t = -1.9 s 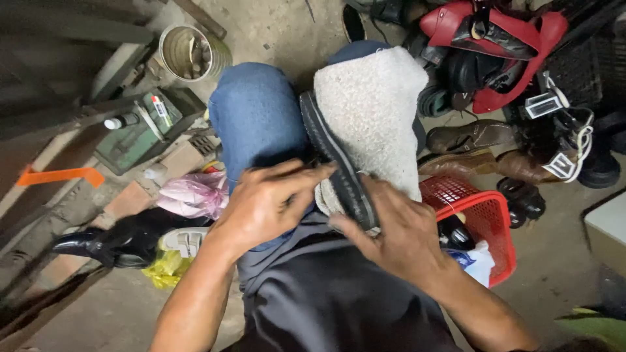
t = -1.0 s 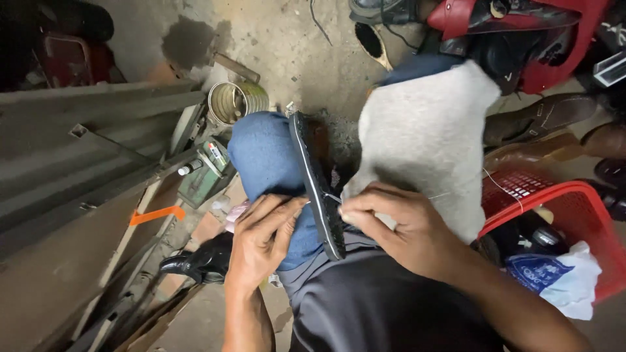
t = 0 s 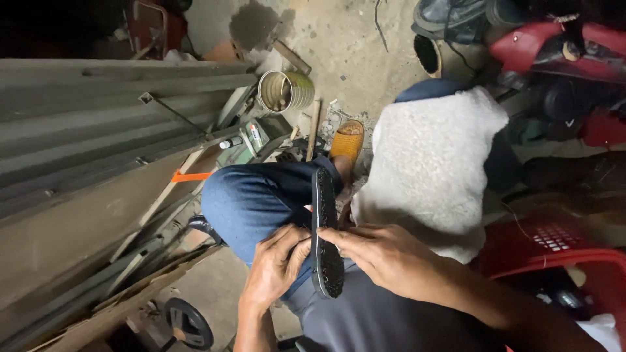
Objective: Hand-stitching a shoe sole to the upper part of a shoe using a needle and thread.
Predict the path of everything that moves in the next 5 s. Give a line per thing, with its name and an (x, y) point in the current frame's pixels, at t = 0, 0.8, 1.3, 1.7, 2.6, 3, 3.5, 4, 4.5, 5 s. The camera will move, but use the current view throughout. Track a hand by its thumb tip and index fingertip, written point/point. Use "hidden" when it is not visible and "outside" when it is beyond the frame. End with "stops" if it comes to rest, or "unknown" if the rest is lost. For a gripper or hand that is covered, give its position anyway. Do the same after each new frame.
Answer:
black shoe sole with white stitching: (326, 233) (345, 312) (282, 300) (296, 220) (325, 155) (288, 156) (328, 149) (331, 145) (322, 153) (294, 163)
stitching awl needle with dark handle: (317, 237) (312, 259) (288, 238) (309, 194) (302, 184) (302, 185) (337, 190) (345, 154) (231, 221) (235, 231)
white thread: (340, 259) (325, 310) (249, 306) (264, 227) (334, 149) (296, 160) (311, 167) (321, 153) (285, 183) (283, 184)
left hand: (315, 244)/(311, 242) (339, 267)/(303, 258) (315, 247)/(285, 242) (324, 200)/(306, 199) (316, 186)/(309, 181) (317, 179)/(312, 175) (352, 193)/(355, 187) (345, 154)/(344, 148) (231, 215)/(234, 230) (243, 230)/(232, 224)
right hand: (348, 256)/(322, 230) (368, 305)/(338, 284) (304, 343)/(303, 252) (323, 242)/(322, 187) (436, 152)/(437, 165) (321, 216)/(323, 144) (356, 164)/(386, 178) (364, 160)/(389, 187) (339, 182)/(363, 177) (429, 123)/(450, 117)

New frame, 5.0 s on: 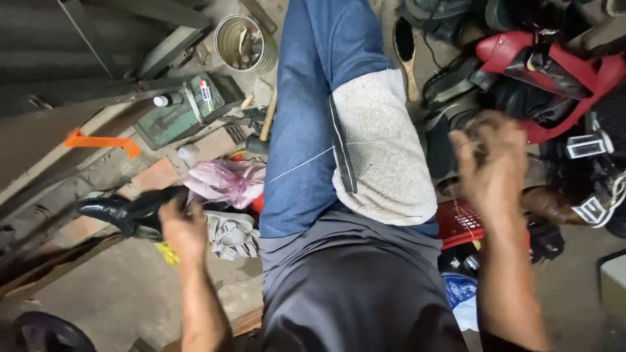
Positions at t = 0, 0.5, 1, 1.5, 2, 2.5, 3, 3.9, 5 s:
black shoe sole with white stitching: (342, 147) (342, 147) (365, 142) (385, 139) (389, 141) (387, 142) (384, 145) (363, 158) (361, 162)
stitching awl needle with dark handle: (186, 205) (333, 175) (353, 179) (380, 162) (399, 167) (398, 166) (375, 162) (344, 168) (346, 172)
white thread: (301, 164) (281, 173) (293, 175) (333, 159) (333, 159) (333, 159) (333, 159) (386, 151) (383, 163)
left hand: (196, 206)/(183, 197) (344, 175)/(349, 164) (357, 175)/(368, 157) (366, 184)/(376, 149) (376, 191)/(395, 173) (372, 190)/(395, 170) (343, 186)/(364, 173) (334, 174)/(349, 167) (353, 176)/(348, 173)
right hand: (453, 136)/(468, 135) (420, 149)/(403, 166) (397, 185)/(402, 173) (400, 164)/(404, 167) (430, 183)/(427, 196) (415, 184)/(414, 186) (390, 183)/(396, 178) (419, 158)/(425, 146) (379, 171)/(368, 158)

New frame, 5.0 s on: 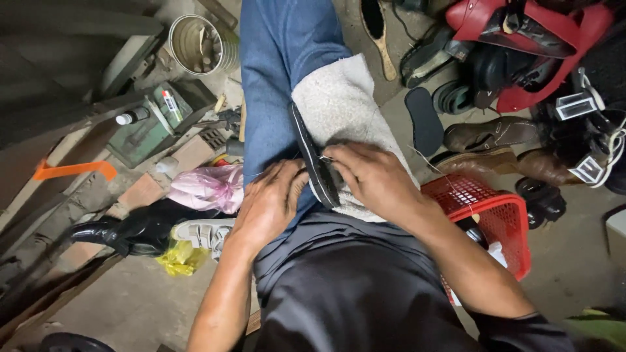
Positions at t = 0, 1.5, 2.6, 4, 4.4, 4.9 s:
black shoe sole with white stitching: (314, 156) (316, 145) (307, 143) (325, 135) (338, 133) (338, 131)
stitching awl needle with dark handle: (302, 169) (284, 195) (183, 241) (314, 173) (326, 148) (338, 146)
white thread: (326, 158) (217, 194) (260, 176) (189, 219) (208, 213) (208, 213)
left hand: (309, 173)/(307, 169) (300, 194)/(306, 196) (194, 234)/(191, 241) (322, 170)/(328, 155) (315, 170)/(320, 149) (328, 173)/(337, 152)
right hand: (336, 162)/(322, 151) (330, 170)/(343, 165) (360, 145)/(366, 151) (356, 168)/(366, 159) (358, 151)/(370, 162) (363, 148)/(370, 156)

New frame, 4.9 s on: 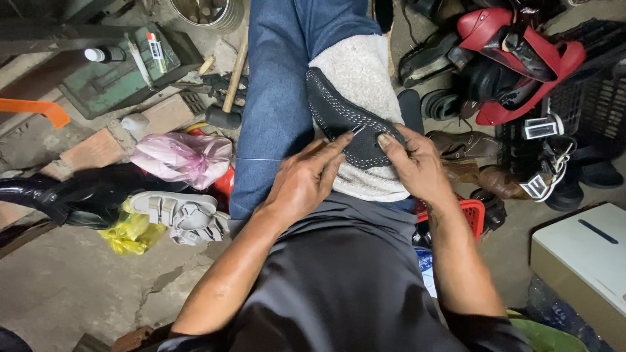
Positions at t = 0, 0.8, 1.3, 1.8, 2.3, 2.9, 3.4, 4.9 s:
black shoe sole with white stitching: (352, 119) (347, 121) (348, 120) (348, 120) (344, 121) (334, 129) (342, 129) (333, 129)
stitching awl needle with dark handle: (355, 132) (344, 134) (346, 133) (347, 132) (341, 133) (322, 138) (312, 145) (273, 163)
white thread: (264, 159) (264, 159) (264, 159) (264, 159) (264, 159) hidden hidden (314, 140)
left hand: (340, 158)/(353, 137) (316, 159)/(343, 141) (316, 159)/(343, 141) (318, 157)/(343, 141) (309, 157)/(338, 140) (310, 156)/(328, 143) (303, 155)/(318, 141) (291, 165)/(283, 173)
right hand: (377, 139)/(379, 150) (364, 149)/(374, 159) (374, 144)/(377, 157) (373, 143)/(375, 155) (363, 148)/(371, 159) (396, 125)/(395, 137) (371, 170)/(362, 172) (387, 165)/(391, 180)

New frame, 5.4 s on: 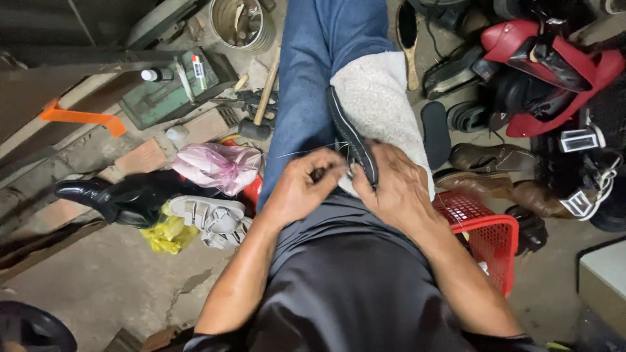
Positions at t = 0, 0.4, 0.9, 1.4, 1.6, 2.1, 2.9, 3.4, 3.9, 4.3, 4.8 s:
black shoe sole with white stitching: (353, 137) (353, 135) (350, 135) (344, 133) (344, 133) (344, 133) (362, 134) (369, 131) (360, 133) (361, 130) (353, 136)
stitching awl needle with dark handle: (321, 173) (332, 156) (271, 185) (292, 175) (300, 171) (320, 161) (373, 180) (394, 161) (393, 158) (385, 154) (348, 149)
white thread: (313, 151) (336, 146) (320, 158) (301, 152) (295, 151) (265, 158) (348, 141) stops
left hand: (341, 172)/(344, 170) (336, 159)/(322, 170) (285, 194)/(279, 198) (186, 203)/(178, 198) (255, 165)/(251, 148) (327, 163)/(336, 150) (369, 176)/(379, 155) (372, 186)/(387, 170) (369, 180)/(388, 167) (358, 179)/(377, 168) (317, 165)/(342, 156)
right hand: (350, 167)/(365, 148) (357, 164)/(371, 164) (349, 177)/(367, 153) (419, 136)/(429, 114) (369, 148)/(363, 130) (401, 158)/(401, 179) (390, 184)/(393, 166) (411, 181)/(407, 173) (408, 185)/(403, 173) (399, 180)/(399, 175) (361, 169)/(369, 163)

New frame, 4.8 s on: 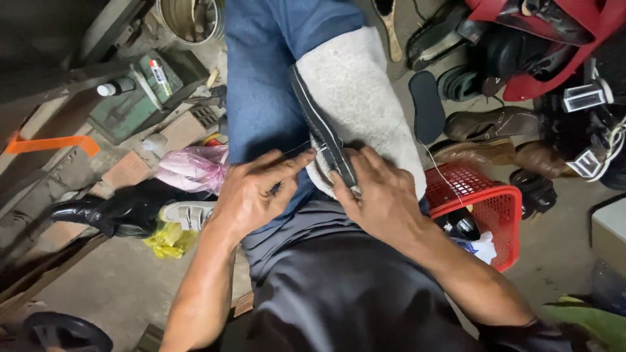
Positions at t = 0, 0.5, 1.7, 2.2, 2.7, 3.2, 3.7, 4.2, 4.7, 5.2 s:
black shoe sole with white stitching: (324, 132) (316, 135) (312, 132) (307, 129) (319, 127) (328, 118) (310, 123) (310, 123) (310, 123) (318, 116)
stitching awl needle with dark handle: (317, 150) (304, 157) (279, 164) (260, 172) (278, 179) (310, 140) (187, 216) (203, 204) (221, 190) (302, 162)
white thread: (296, 148) (346, 137) (327, 147) (280, 153) (252, 162) (310, 138) (272, 158) (273, 157) (257, 163) (250, 165)
left hand: (287, 173)/(311, 159) (296, 169)/(308, 158) (301, 172)/(265, 172) (276, 172)/(270, 186) (304, 171)/(305, 172) (312, 142)/(311, 137) (205, 215)/(205, 211) (223, 178)/(216, 164) (226, 192)/(232, 182) (309, 162)/(315, 150)
right hand: (334, 169)/(343, 160) (389, 131)/(396, 131) (350, 156)/(336, 123) (372, 181)/(380, 193) (318, 177)/(327, 133) (341, 168)/(352, 152) (369, 153)/(379, 148) (328, 146)/(318, 124) (352, 149)/(338, 149) (331, 173)/(336, 142)

